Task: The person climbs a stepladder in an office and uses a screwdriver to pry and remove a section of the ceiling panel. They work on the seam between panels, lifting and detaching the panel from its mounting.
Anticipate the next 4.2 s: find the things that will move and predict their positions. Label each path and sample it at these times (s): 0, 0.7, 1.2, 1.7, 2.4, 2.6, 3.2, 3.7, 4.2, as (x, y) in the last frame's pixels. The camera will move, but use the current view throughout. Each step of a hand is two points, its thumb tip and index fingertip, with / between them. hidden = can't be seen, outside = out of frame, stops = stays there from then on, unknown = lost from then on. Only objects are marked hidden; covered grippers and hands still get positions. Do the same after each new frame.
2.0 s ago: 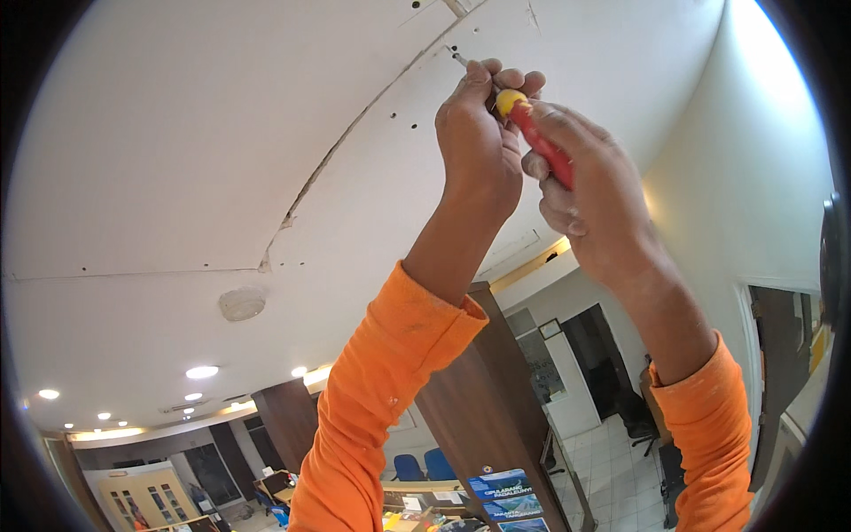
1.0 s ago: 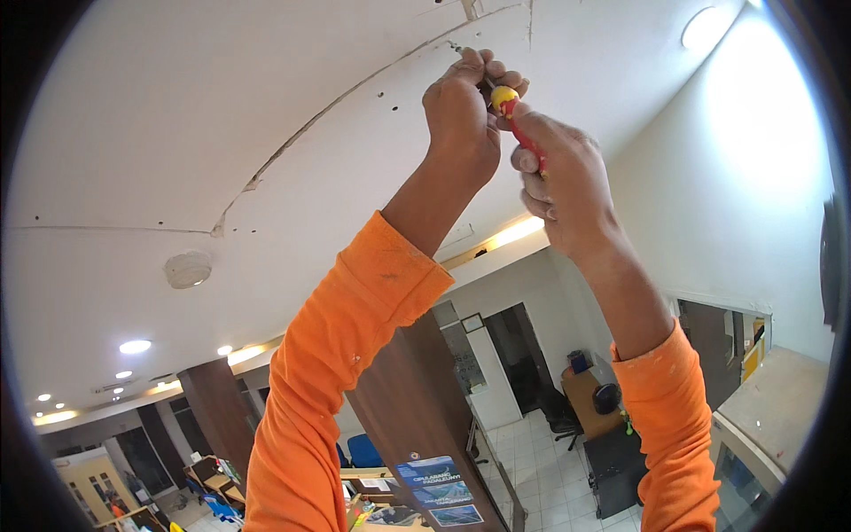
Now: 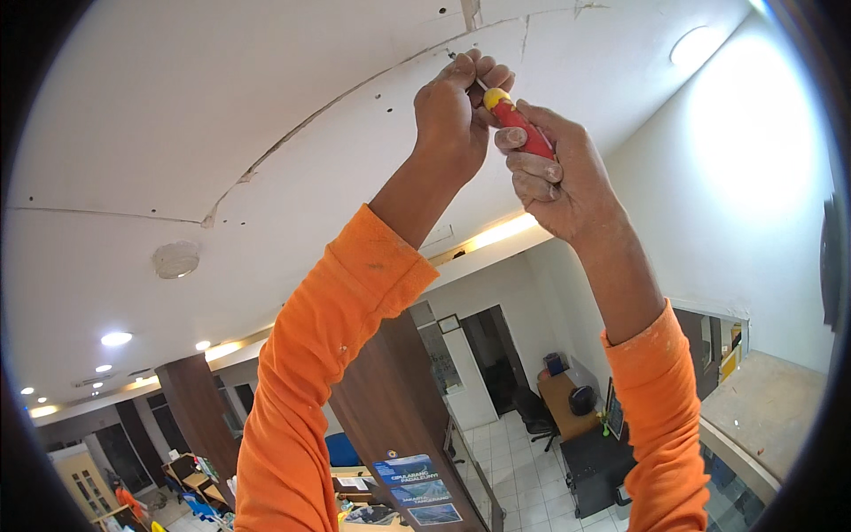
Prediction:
red and yellow screwdriver: (505, 112) (498, 115) (503, 109) (515, 111) (505, 110) (504, 124) (511, 116) (494, 118) (489, 121)
left hand: (463, 58)/(479, 64) (464, 64)/(481, 67) (475, 69)/(501, 77) (471, 67)/(493, 67) (477, 70)/(495, 75) (468, 66)/(487, 70) (477, 58)/(490, 66) (455, 59)/(463, 62) (454, 48)/(463, 55)
right hand: (523, 107)/(498, 118) (484, 120)/(473, 142) (511, 118)/(504, 135) (525, 108)/(500, 123) (505, 122)/(517, 120) (503, 121)/(501, 125) (500, 130)/(515, 113) (492, 127)/(510, 117) (511, 123)/(485, 143)

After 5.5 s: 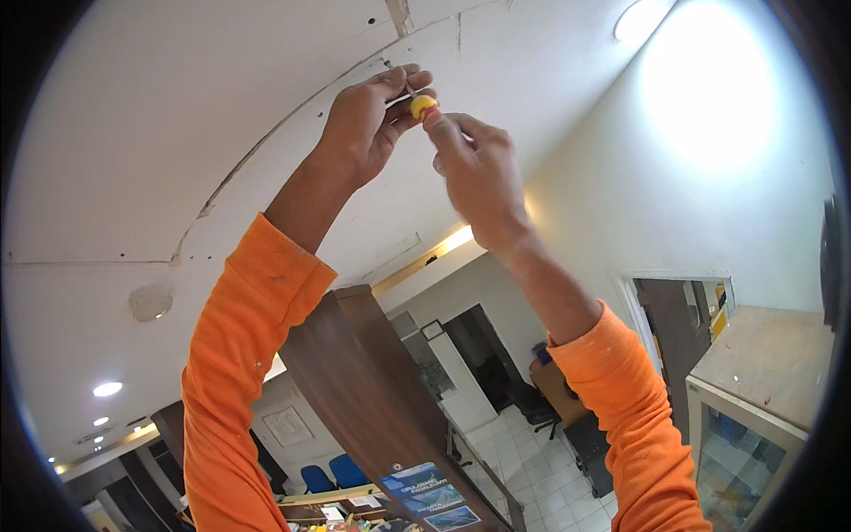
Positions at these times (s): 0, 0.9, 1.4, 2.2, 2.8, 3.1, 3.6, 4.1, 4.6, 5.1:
red and yellow screwdriver: (428, 114) (442, 120) (447, 113) (448, 121) (445, 117) (445, 112) (442, 117) (442, 119) (448, 119) (452, 118)
left hand: (396, 73)/(416, 75) (411, 70)/(425, 75) (412, 71)/(423, 66) (409, 76)/(425, 75) (401, 72)/(414, 65) (406, 71)/(418, 66) (406, 70)/(418, 69) (399, 62)/(414, 65) (400, 62)/(412, 64) (407, 59)/(419, 57)
right hand: (434, 121)/(432, 122) (437, 127)/(448, 120) (445, 123)/(446, 133) (446, 102)/(429, 126) (447, 104)/(428, 122) (432, 119)/(447, 121) (421, 130)/(447, 122) (423, 126)/(441, 126) (432, 112)/(425, 125) (460, 104)/(422, 122)

